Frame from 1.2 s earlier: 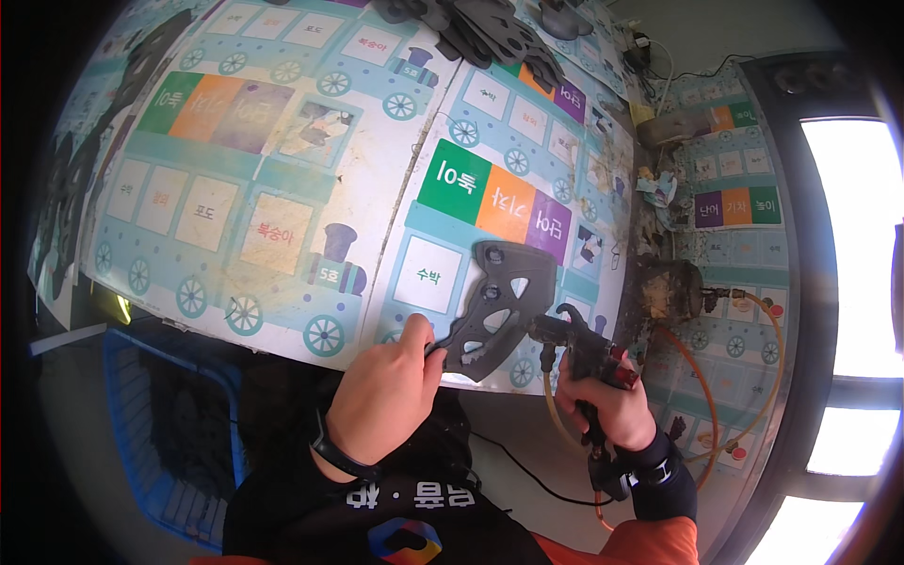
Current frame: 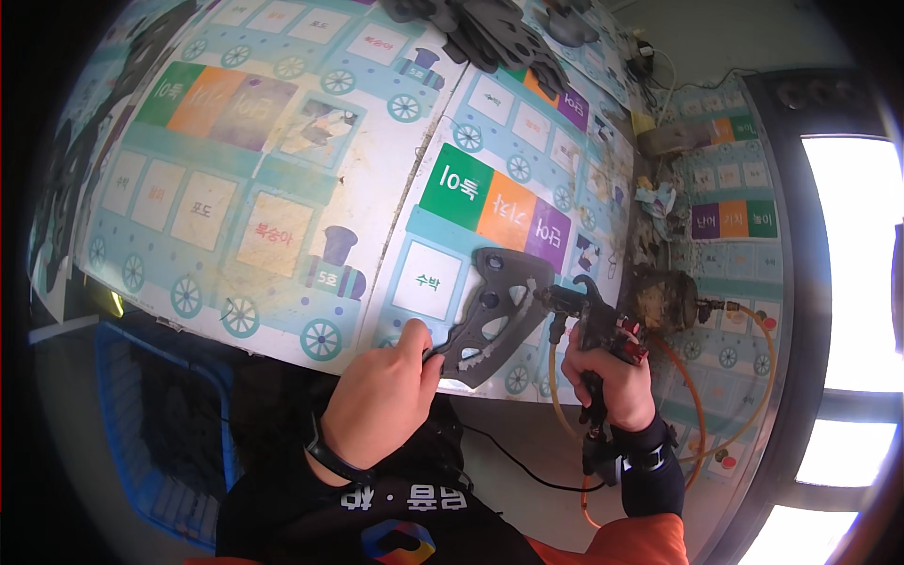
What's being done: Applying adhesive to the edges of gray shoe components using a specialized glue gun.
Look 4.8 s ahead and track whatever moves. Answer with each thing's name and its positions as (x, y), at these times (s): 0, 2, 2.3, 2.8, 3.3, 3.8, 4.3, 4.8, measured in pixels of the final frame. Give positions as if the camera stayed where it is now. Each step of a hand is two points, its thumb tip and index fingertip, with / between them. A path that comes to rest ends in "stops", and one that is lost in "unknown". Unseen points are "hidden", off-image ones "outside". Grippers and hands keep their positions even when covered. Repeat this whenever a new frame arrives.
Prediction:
black glue spray gun: (600, 325) (581, 353) (565, 361) (556, 379) (555, 385) (541, 391) (581, 387) (569, 313)
right hand: (582, 358)/(577, 349) (555, 386)/(552, 369) (543, 396)/(539, 379) (536, 412)/(533, 399) (535, 418)/(533, 404) (523, 427)/(518, 418) (565, 422)/(563, 390) (559, 333)/(573, 318)

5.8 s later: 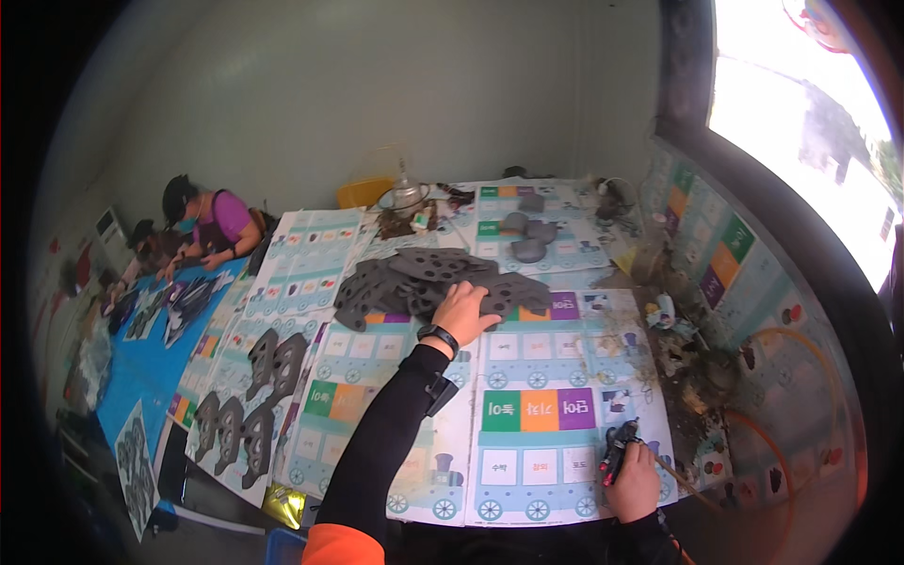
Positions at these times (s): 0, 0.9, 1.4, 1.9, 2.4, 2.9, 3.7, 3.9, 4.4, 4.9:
black glue spray gun: (617, 449) (612, 432) (688, 405) (599, 455) (592, 479) (609, 498) (591, 503) (590, 504) (599, 497) (604, 485)
gray cut-out shoe piece: (487, 294) (525, 420) (530, 434) (536, 454) (547, 464) (554, 465) (542, 463) stops
left hand: (490, 317)/(478, 293) (504, 388)/(516, 376) (494, 486)/(483, 459) (508, 480)/(505, 478) (512, 494)/(505, 495) (518, 504)/(508, 507) stops
right hand: (615, 469)/(628, 453) (609, 451)/(621, 438) (670, 434)/(663, 406) (600, 492)/(588, 465) (595, 510)/(584, 490) (604, 527)/(591, 515) (586, 532)/(580, 521) (584, 533)/(578, 523) (590, 527)/(585, 518) (597, 513)/(595, 508)

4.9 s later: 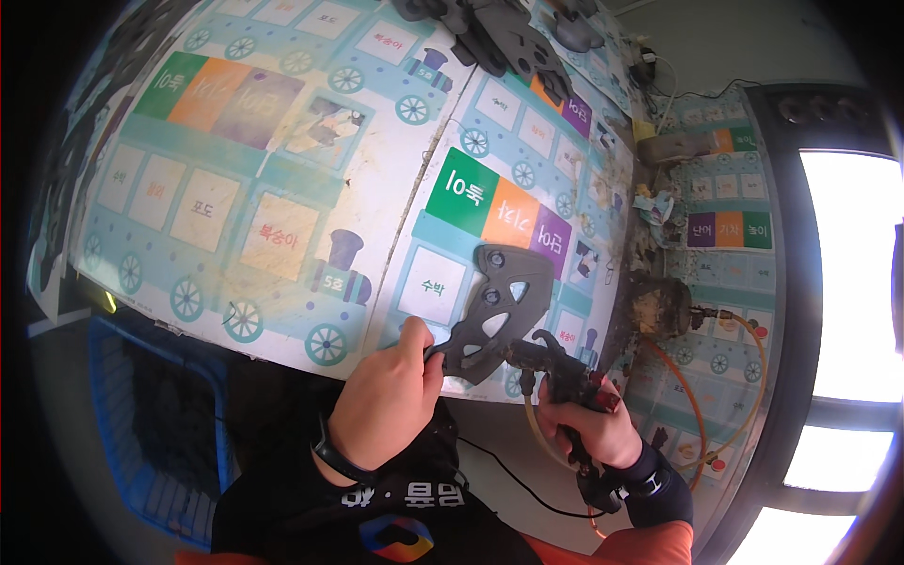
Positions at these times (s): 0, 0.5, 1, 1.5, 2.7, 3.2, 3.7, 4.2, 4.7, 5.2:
black glue spray gun: (568, 377) (582, 360) (592, 343) (601, 326) (584, 322) (584, 341) (584, 348) (573, 350) (561, 365) (568, 381)
right hand: (548, 411)/(545, 402) (558, 393)/(554, 380) (569, 374)/(567, 369) (577, 356)/(575, 348) (559, 353)/(553, 341) (563, 370)/(560, 363) (564, 379)/(560, 373) (551, 386)/(549, 378) (541, 400)/(538, 396) (547, 415)/(542, 407)

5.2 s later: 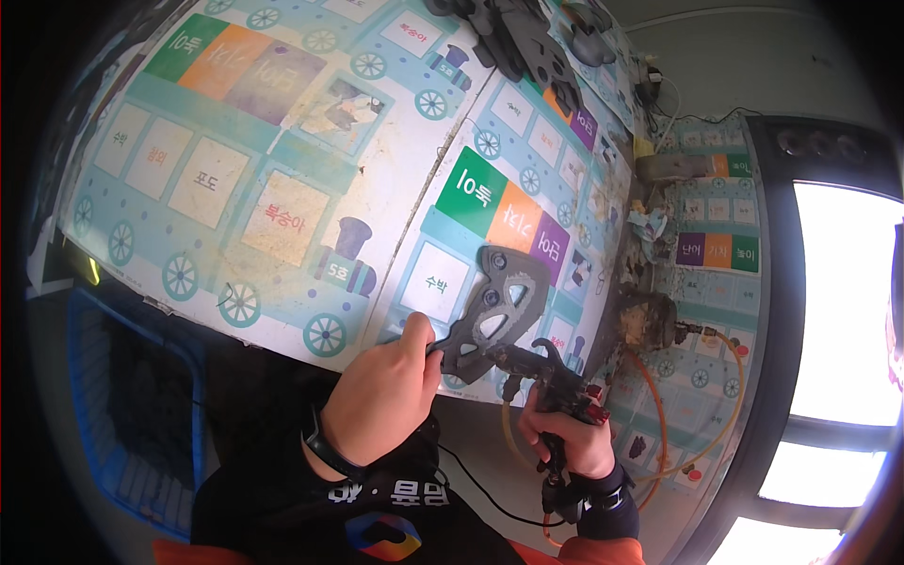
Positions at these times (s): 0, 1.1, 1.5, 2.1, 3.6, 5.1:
black glue spray gun: (559, 386) (555, 395) (550, 334) (545, 332) (556, 323) hidden
gray cut-out shoe piece: (497, 312) (500, 314) (490, 319) (443, 324) hidden hidden
left hand: (437, 359)/(423, 345) (434, 358)/(424, 340) (391, 345)/(409, 349) (339, 357)/(370, 354) unknown
right hand: (538, 418)/(532, 410) (538, 423)/(540, 403) (537, 359)/(562, 340) (530, 355)/(560, 340) (543, 335)/(563, 328) (553, 339)/(579, 334)

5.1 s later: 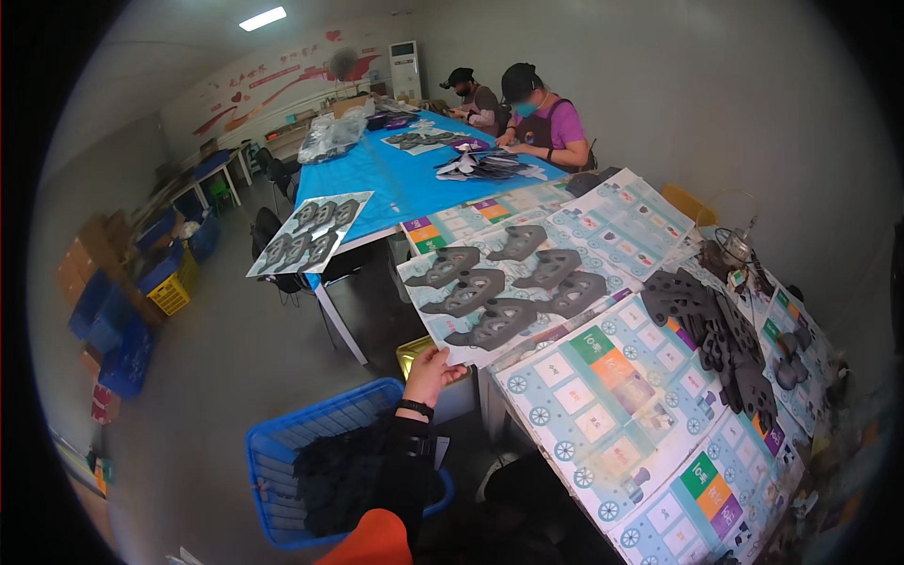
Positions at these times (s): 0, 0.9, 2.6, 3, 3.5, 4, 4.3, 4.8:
gray cut-out shoe piece: (548, 267) (467, 215) (457, 201) stops
gray cut-out shoe piece: (518, 242) (445, 201) (439, 190) stops
printed board with gray shoe pieces: (506, 285) (430, 227) (429, 215) stops
printed train poster board: (621, 223) (621, 223) (621, 222) (623, 221) (546, 292) (547, 293) (527, 283) (522, 280)
left hand: (447, 348)/(452, 348) (384, 276)/(387, 268) (620, 293)/(622, 285) (610, 252)/(611, 244) (461, 358)/(460, 347) (466, 339)/(474, 336) (465, 347)/(470, 339) (464, 347)/(446, 343)

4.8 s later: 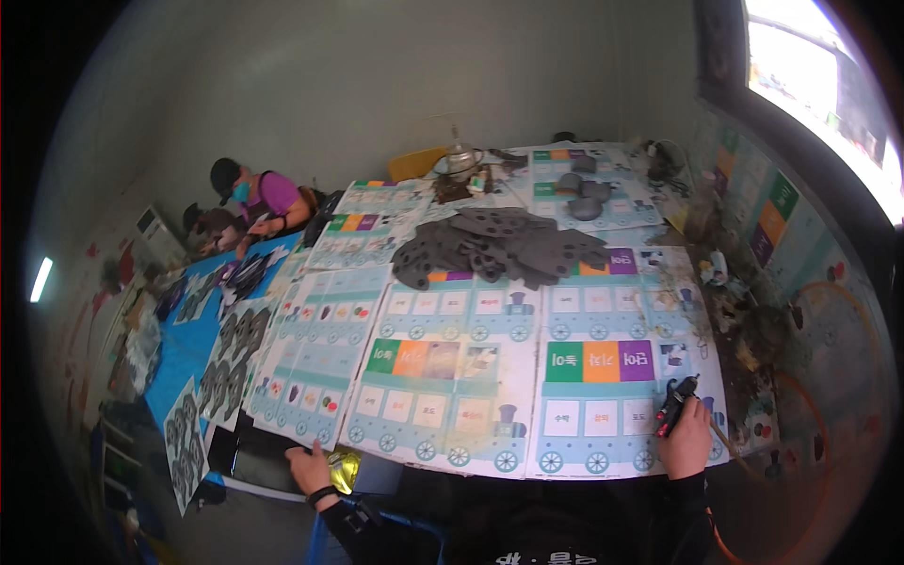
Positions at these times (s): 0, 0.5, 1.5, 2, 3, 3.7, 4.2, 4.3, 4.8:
black glue spray gun: (675, 404) (670, 405) (691, 389) (697, 383) (714, 366) (674, 414) (659, 454) (655, 452) (647, 450)
gray cut-out shoe piece: hidden (551, 257) (634, 353) (680, 414) (639, 418) (614, 414) (608, 414) stops
left hand: (316, 438)/(305, 446) (556, 290)/(535, 268) (612, 389)/(599, 370) (663, 393)/(656, 372) (599, 460)/(586, 451) (577, 452)/(568, 452) stops
right hand: (670, 423)/(687, 408) (659, 424)/(683, 409) (678, 402)/(698, 384) (739, 392)/(738, 385) (698, 384)/(704, 367) (676, 443)/(655, 421) (649, 482)/(639, 467) (647, 481)/(638, 467) (641, 480)/(637, 470)

